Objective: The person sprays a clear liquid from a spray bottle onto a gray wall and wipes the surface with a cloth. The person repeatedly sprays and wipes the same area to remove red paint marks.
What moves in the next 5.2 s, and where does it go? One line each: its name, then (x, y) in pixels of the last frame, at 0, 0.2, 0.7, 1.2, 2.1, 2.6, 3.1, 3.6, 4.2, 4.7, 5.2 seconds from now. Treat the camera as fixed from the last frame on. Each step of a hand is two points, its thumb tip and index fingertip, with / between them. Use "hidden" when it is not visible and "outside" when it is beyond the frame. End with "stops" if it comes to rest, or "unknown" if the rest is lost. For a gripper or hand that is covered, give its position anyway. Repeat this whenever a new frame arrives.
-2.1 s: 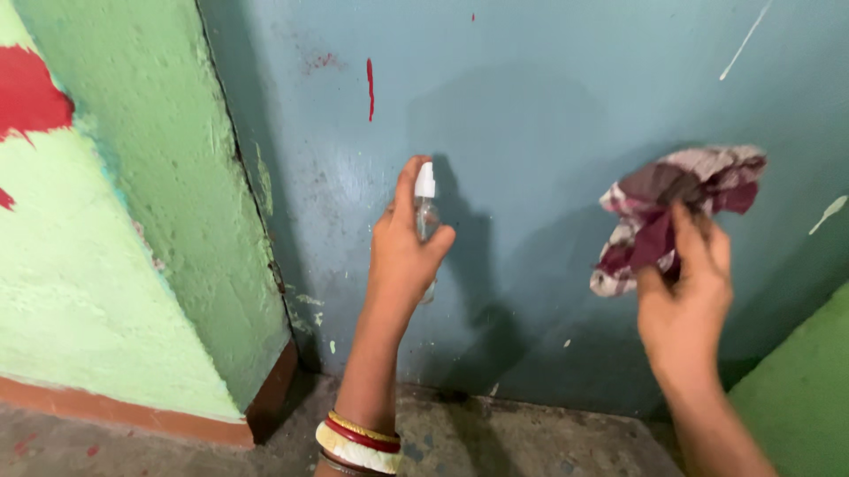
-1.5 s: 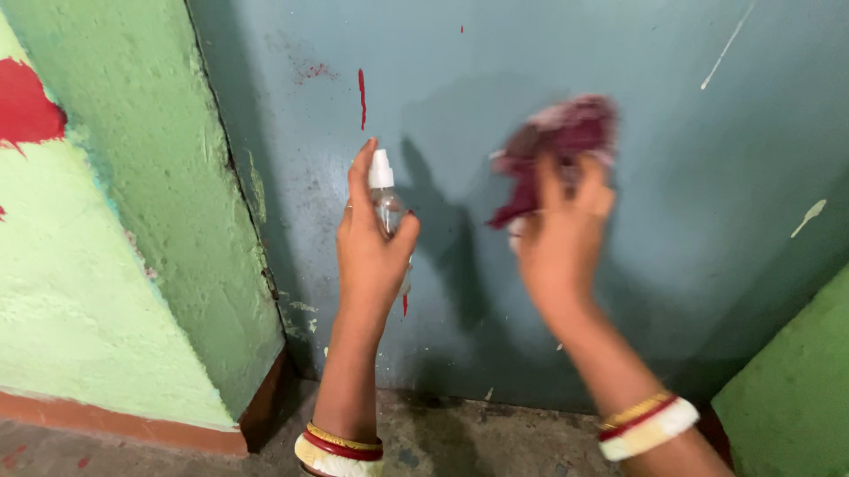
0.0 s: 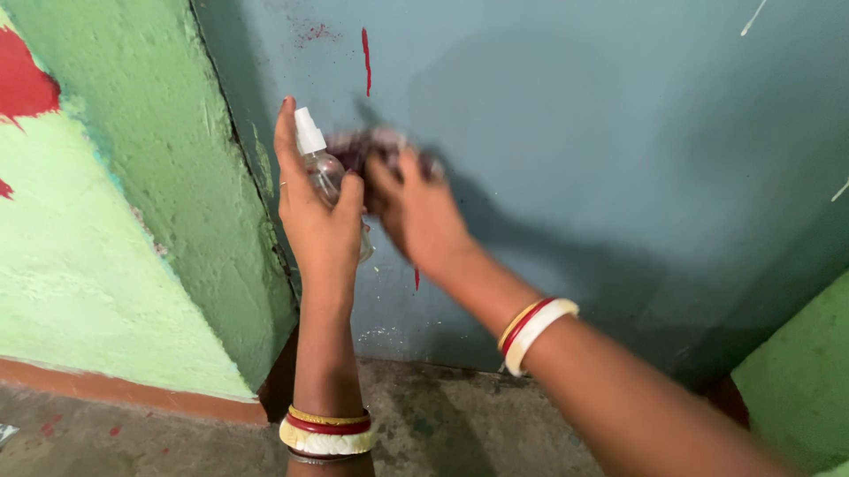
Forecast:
clear spray bottle with white nozzle: (330, 180) (331, 183) (413, 188) (428, 191) (434, 195) (424, 190) (418, 192) (434, 193) (423, 191) (422, 190) (478, 203)
maroon and white checked cloth: (375, 156) (403, 272) (627, 207) (560, 107) (772, 110) (535, 250) (777, 162) (552, 258) (748, 79) (503, 217) (607, 165)
left hand: (345, 176)/(283, 102) (349, 189)/(286, 113) (430, 196)/(397, 113) (446, 198)/(413, 114) (450, 204)/(420, 119) (440, 198)/(407, 112) (435, 197)/(399, 116) (449, 203)/(420, 113) (437, 200)/(405, 114) (438, 199)/(404, 110) (492, 194)/(449, 134)
right hand: (382, 202)/(364, 181) (417, 307)/(396, 285) (647, 253)/(617, 229) (564, 167)/(543, 131) (753, 188)/(764, 118) (566, 292)/(535, 261) (777, 227)/(765, 183) (576, 300)/(553, 271) (751, 140)/(737, 76) (529, 255)/(506, 232) (607, 195)/(604, 154)

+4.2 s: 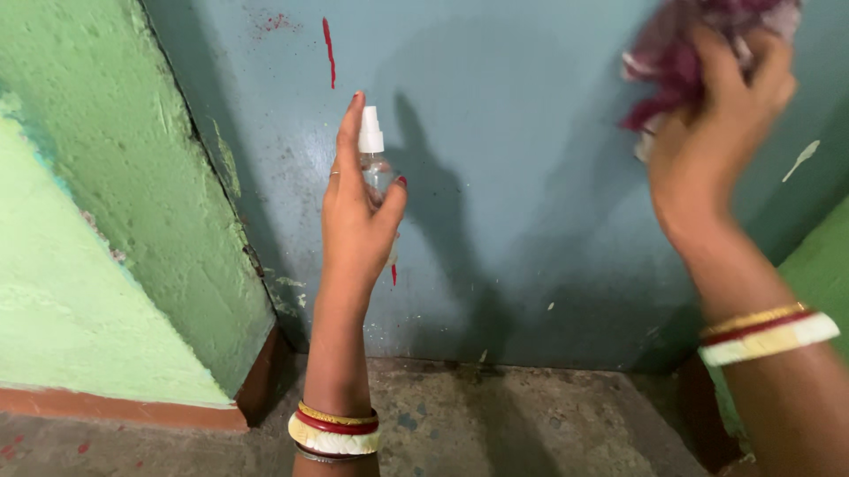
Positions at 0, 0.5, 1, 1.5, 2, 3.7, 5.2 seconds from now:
clear spray bottle with white nozzle: (377, 179) (375, 177) (436, 188) (508, 202) (548, 121) outside outside
maroon and white checked cloth: (696, 53) (465, 201) (565, 144) (535, 182) (582, 111) outside outside
left hand: (393, 187)/(351, 97) (394, 186)/(349, 93) (450, 179)/(402, 117) (499, 166)/(491, 124) (183, 374)/(176, 309) (187, 318)/(162, 293) outside
right hand: (701, 115)/(686, 50) (492, 238)/(468, 216) (566, 175)/(561, 133) (501, 228)/(534, 161) (522, 147)/(583, 88) outside outside

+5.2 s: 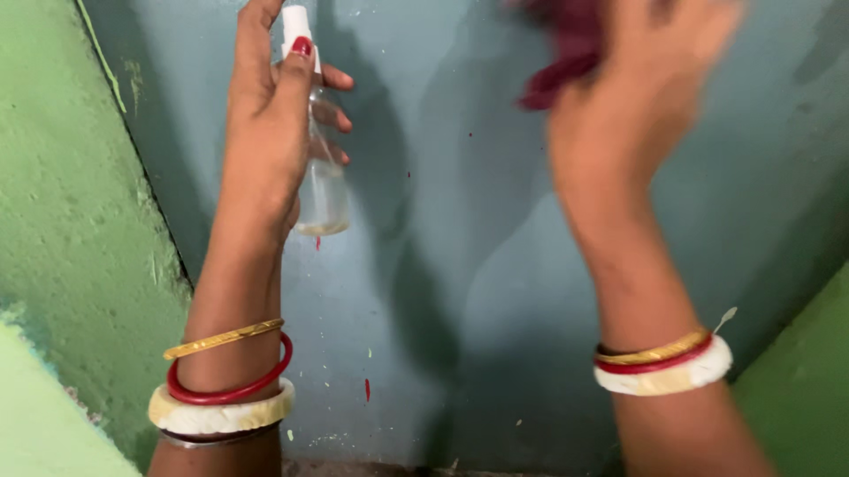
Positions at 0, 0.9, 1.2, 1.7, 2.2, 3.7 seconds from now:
clear spray bottle with white nozzle: (317, 133) (294, 144) (345, 109) (357, 120) (256, 84) (325, 65)
maroon and white checked cloth: (568, 40) (642, 41) (642, 36) (663, 23) outside (358, 177)
left hand: (302, 50)/(294, 2) (296, 65)/(294, 16) (344, 22)/outside (354, 35)/(352, 1) outside outside
right hand: (573, 92)/outside (633, 115)/(643, 53) (646, 92)/(648, 28) (659, 87)/(657, 5) (549, 8)/outside (365, 189)/(347, 172)

